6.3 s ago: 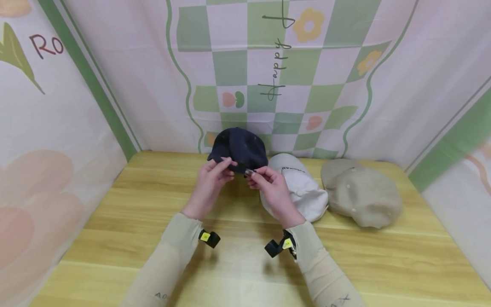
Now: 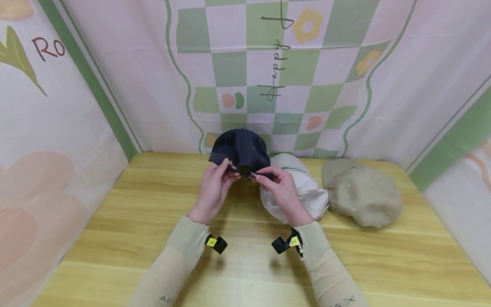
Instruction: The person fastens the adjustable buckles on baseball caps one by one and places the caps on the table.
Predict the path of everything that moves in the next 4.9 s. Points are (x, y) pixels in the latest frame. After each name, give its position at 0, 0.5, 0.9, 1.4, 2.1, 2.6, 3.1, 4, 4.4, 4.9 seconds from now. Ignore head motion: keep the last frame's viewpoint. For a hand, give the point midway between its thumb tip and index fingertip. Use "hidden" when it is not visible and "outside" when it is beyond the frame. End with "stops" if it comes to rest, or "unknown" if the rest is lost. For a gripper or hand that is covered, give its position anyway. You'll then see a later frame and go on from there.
left hand: (240, 162) (237, 164) (237, 163) (239, 164) (238, 165) (241, 165) (239, 166) (238, 163) (238, 153) (222, 147)

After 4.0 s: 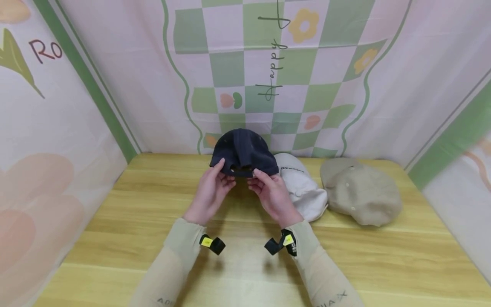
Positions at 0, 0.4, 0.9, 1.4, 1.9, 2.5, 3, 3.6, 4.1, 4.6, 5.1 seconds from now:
navy baseball cap: (243, 153) (243, 152) (238, 155) (236, 159) (237, 169) (235, 168) (240, 175) (231, 174) (229, 173) (229, 176) (225, 182)
left hand: (237, 162) (236, 153) (221, 147) (215, 152) (214, 160) (220, 157) (226, 159) (216, 163) (214, 165) stops
right hand: (264, 172) (264, 174) (268, 173) (276, 173) (283, 163) (282, 165) (277, 160) (275, 167) (270, 170) (267, 174) (263, 177)

